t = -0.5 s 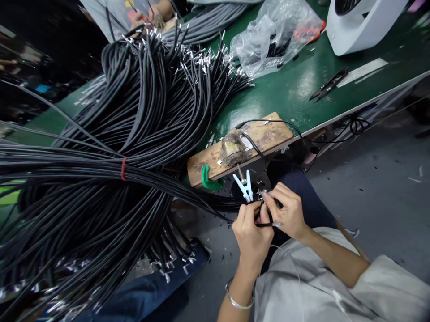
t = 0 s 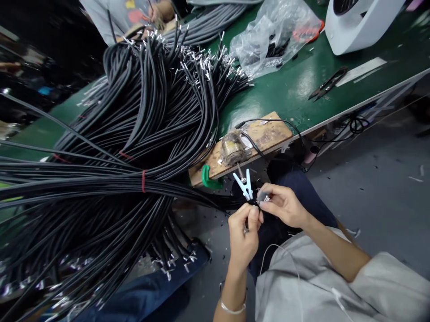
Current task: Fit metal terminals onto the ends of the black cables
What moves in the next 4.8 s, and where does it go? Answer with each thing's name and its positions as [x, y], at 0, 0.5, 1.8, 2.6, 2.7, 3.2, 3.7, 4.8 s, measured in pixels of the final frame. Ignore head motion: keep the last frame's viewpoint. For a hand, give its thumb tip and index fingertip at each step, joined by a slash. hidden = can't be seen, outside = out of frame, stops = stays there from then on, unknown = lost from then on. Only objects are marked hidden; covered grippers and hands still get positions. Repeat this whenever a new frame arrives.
black cable bundle with red tie: [143, 182] [144, 182] [144, 181] [144, 180] [144, 180] [145, 181] [154, 187] [153, 188]
left hand: [257, 207]/[261, 225] [259, 213]/[255, 226] [257, 221]/[259, 234] [248, 206]/[247, 212] [248, 205]/[247, 213] [246, 214]/[254, 223] [263, 211]/[259, 213] [248, 211]/[249, 226]
right hand: [261, 205]/[259, 201] [262, 210]/[259, 213] [264, 217]/[267, 231] [247, 172]/[238, 189] [249, 172]/[237, 190] [261, 204]/[256, 204] [253, 200]/[260, 213] [258, 213]/[253, 213]

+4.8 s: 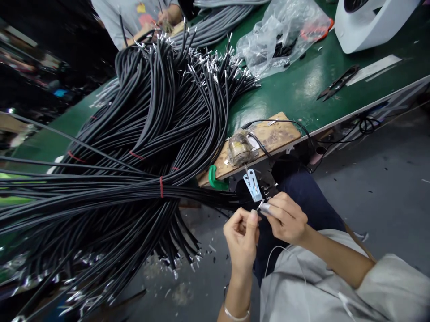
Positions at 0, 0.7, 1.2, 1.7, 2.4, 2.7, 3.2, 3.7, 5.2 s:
left hand: [255, 212]/[255, 228] [258, 215]/[261, 223] [261, 220]/[260, 228] [256, 214]/[250, 220] [248, 218]/[256, 226] [250, 218]/[257, 230] [248, 218]/[255, 233] [263, 222]/[262, 226] unknown
right hand: [265, 215]/[259, 215] [274, 198]/[269, 206] [264, 210]/[270, 226] [251, 174]/[248, 191] [273, 181]/[265, 189] [266, 209]/[267, 208] [270, 211]/[267, 216] [259, 207]/[267, 215] [271, 184]/[269, 181]

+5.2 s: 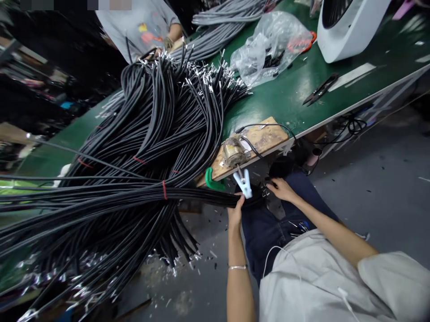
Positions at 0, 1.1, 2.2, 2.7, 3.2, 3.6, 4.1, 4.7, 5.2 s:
black cable bundle with red tie: [165, 190] [107, 187] [119, 187] [141, 181] [146, 181] [133, 185] stops
right hand: [267, 184]/[266, 182] [284, 222]/[275, 216] [292, 249]/[282, 230] [257, 225]/[249, 216] [264, 218]/[261, 215] [258, 210]/[256, 213] [252, 196]/[267, 207] [255, 198]/[255, 204] [258, 203]/[252, 202]

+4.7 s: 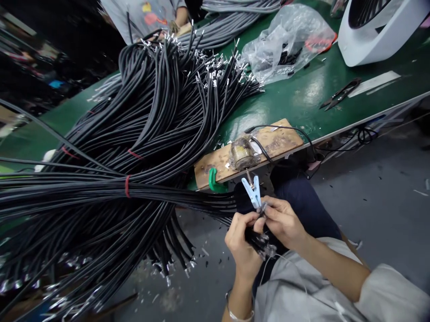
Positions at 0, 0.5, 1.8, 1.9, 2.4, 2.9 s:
left hand: [259, 219]/[260, 218] [255, 221]/[258, 240] [265, 225]/[266, 230] [265, 223]/[265, 228] [254, 220]/[253, 224] [251, 223]/[257, 237]
right hand: [264, 208]/[262, 214] [267, 215]/[260, 212] [266, 216]/[273, 230] [262, 212]/[271, 222] [258, 199]/[264, 208] [266, 212]/[262, 216]

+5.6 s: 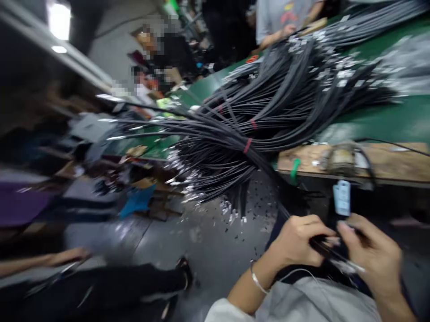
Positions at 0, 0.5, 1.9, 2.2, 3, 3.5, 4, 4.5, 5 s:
black cable bundle with red tie: [247, 146] [253, 147] [261, 152] stops
left hand: [335, 247]/[339, 241] [331, 235]/[336, 235] [336, 234]/[332, 243] [339, 237]/[337, 238] [339, 234]/[340, 237] [322, 233]/[320, 233] [326, 237]/[327, 234] [326, 231]/[324, 244] [324, 230]/[321, 240]

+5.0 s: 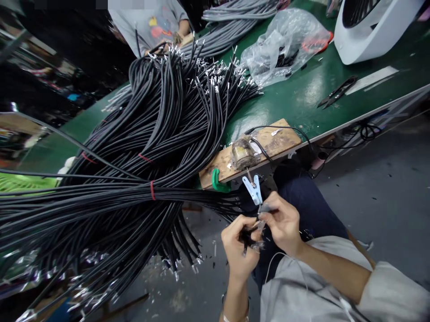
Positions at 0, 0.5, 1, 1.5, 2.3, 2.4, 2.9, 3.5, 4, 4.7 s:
black cable bundle with red tie: [152, 191] [154, 191] [153, 190] [155, 191] [158, 193] [157, 193] [158, 192] [161, 194] [166, 195] [166, 196]
left hand: [257, 222]/[259, 231] [264, 221]/[259, 226] [260, 211]/[258, 214] [266, 218]/[266, 219] [263, 223]/[265, 224] [264, 223]/[264, 225] [269, 225]/[271, 229] [262, 217]/[266, 223] [260, 218]/[262, 238] [265, 223]/[262, 229]
right hand: [259, 212]/[262, 216] [260, 190]/[261, 197] [255, 174]/[246, 190] [266, 220]/[269, 209] [268, 211]/[265, 224] [269, 211]/[264, 220] [272, 195]/[276, 206] [267, 209]/[264, 211] [262, 216]/[263, 215] [265, 213]/[266, 214]

